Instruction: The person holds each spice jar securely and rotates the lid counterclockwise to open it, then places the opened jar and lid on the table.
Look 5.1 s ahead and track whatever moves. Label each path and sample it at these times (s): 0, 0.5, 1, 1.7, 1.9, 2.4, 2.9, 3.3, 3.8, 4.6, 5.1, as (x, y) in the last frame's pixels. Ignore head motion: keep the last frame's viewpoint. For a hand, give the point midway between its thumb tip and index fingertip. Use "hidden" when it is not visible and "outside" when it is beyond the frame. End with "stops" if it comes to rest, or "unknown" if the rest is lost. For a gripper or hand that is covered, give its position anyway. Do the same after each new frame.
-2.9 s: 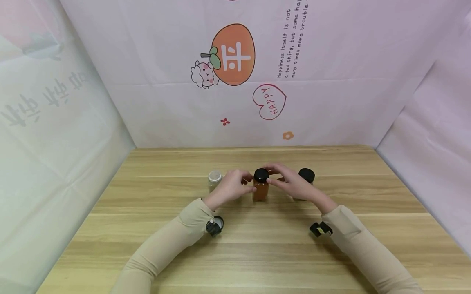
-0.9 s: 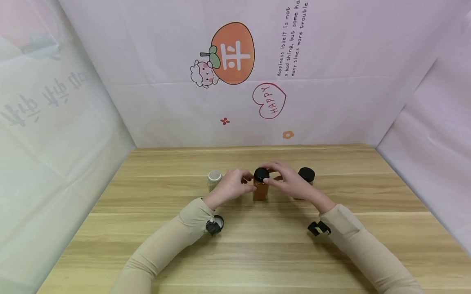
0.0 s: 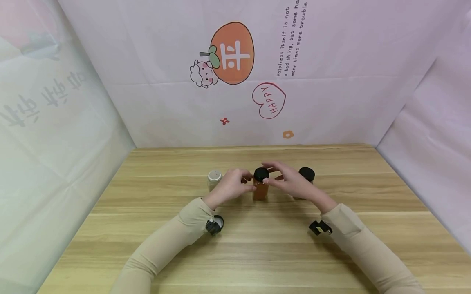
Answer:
black spice jar lid: (261, 173) (261, 174) (261, 173) (261, 173) (262, 172) (264, 171) (265, 172) (266, 175) (268, 179) (268, 185) (269, 193)
right hand: (267, 172) (265, 173) (265, 174) (265, 174) (266, 173) (268, 171) (270, 173) (271, 176) (272, 180) (271, 186) (272, 193)

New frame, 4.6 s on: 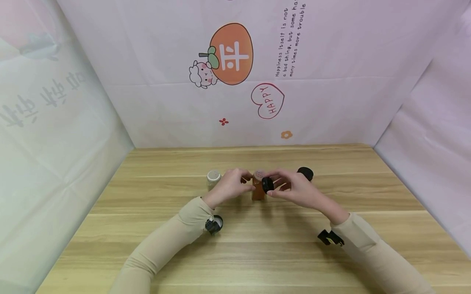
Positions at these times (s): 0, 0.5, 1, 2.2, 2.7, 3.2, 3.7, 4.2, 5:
black spice jar lid: (268, 185) (268, 192) (269, 197) (269, 210) (266, 213) (264, 216) stops
right hand: (270, 186) (272, 193) (271, 196) (271, 211) (269, 215) (267, 218) stops

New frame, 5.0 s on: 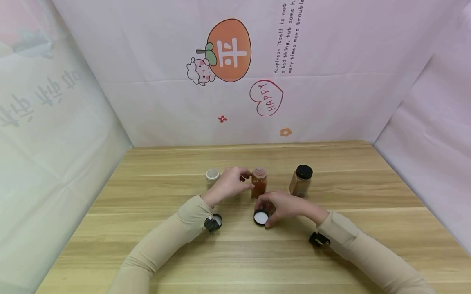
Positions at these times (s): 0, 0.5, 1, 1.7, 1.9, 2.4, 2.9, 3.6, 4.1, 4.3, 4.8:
left hand: (258, 181) (258, 181) (256, 183) (272, 196) (279, 197) (292, 191) (299, 183) (300, 179) (301, 180) stops
right hand: (265, 218) (265, 216) (273, 203) (290, 197) (296, 196) (309, 190) (321, 179) (315, 168) (309, 170) stops

